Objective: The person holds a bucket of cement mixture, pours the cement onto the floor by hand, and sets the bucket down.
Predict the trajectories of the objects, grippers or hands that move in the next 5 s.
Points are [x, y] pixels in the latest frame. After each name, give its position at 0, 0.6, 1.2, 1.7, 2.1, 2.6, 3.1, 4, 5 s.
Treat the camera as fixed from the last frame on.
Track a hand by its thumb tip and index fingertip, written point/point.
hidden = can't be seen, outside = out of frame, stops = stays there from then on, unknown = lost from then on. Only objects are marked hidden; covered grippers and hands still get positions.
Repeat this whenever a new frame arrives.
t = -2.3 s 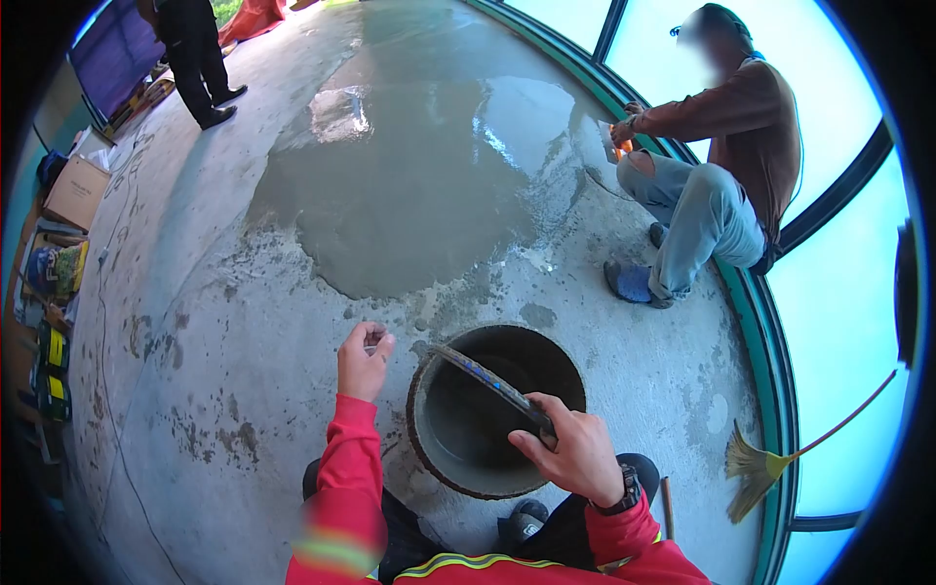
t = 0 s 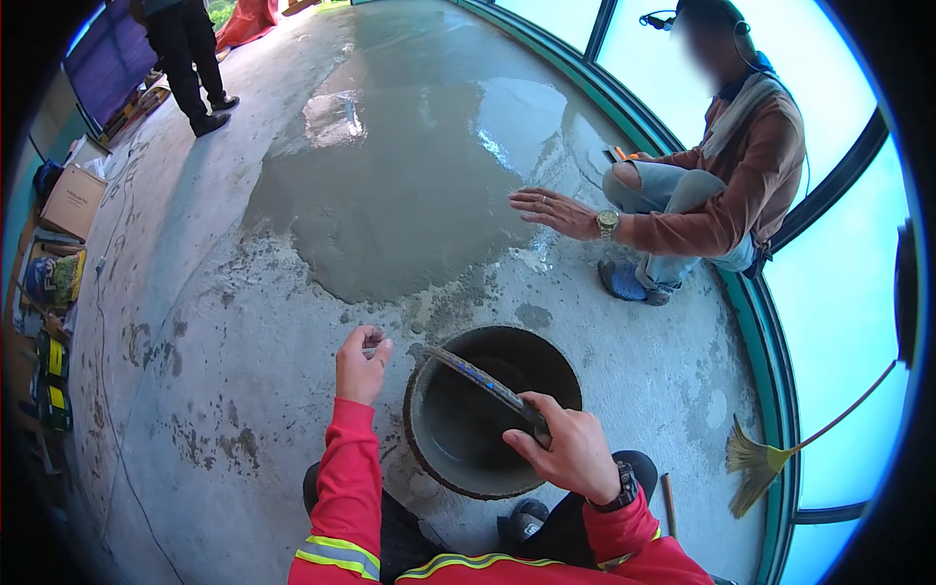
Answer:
left hand: [386, 343]/[379, 333] [385, 346]/[378, 333] [385, 345]/[378, 334] [388, 344]/[380, 334] [388, 346]/[380, 333] [387, 346]/[379, 334] [386, 347]/[379, 334] [373, 329]/[370, 338] [328, 322]/[326, 320]

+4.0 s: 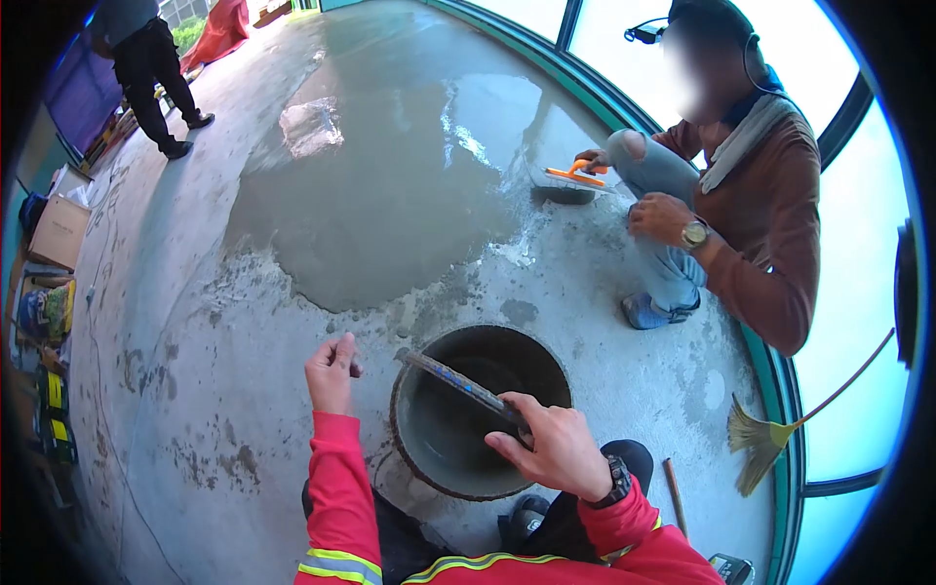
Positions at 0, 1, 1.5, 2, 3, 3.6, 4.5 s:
black bucket of cement mixture: [481, 412] [486, 410] [487, 409] [486, 411] [473, 412] [433, 469] [486, 441]
left hand: [351, 339]/[350, 348] [307, 336]/[305, 333] [325, 336]/[322, 331] [329, 338]/[322, 332] [316, 339]/[310, 336] [311, 406]/[308, 398] [346, 396]/[339, 387]
right hand: [493, 440]/[509, 399] [495, 438]/[509, 399] [495, 439]/[511, 399] [495, 440]/[510, 401] [492, 439]/[508, 399] [474, 445]/[494, 410] [519, 428]/[518, 398]

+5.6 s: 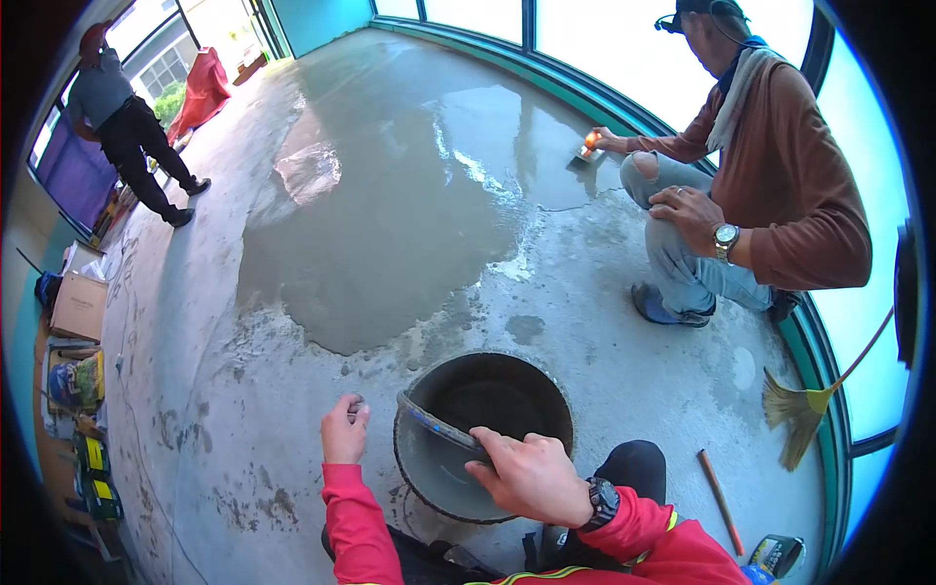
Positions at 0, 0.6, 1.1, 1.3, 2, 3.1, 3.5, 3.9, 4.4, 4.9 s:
black bucket of cement mixture: [484, 436] [460, 460] [458, 457] [459, 458] [462, 460] stops

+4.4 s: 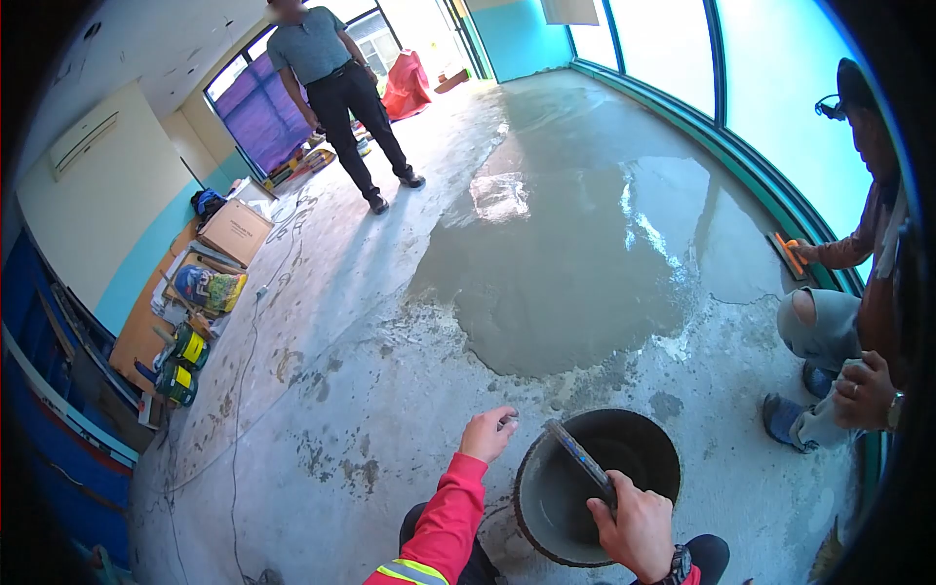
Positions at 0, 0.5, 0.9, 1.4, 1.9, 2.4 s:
black bucket of cement mixture: [598, 487] [598, 487] [598, 488] [599, 487] [620, 480] [621, 479]

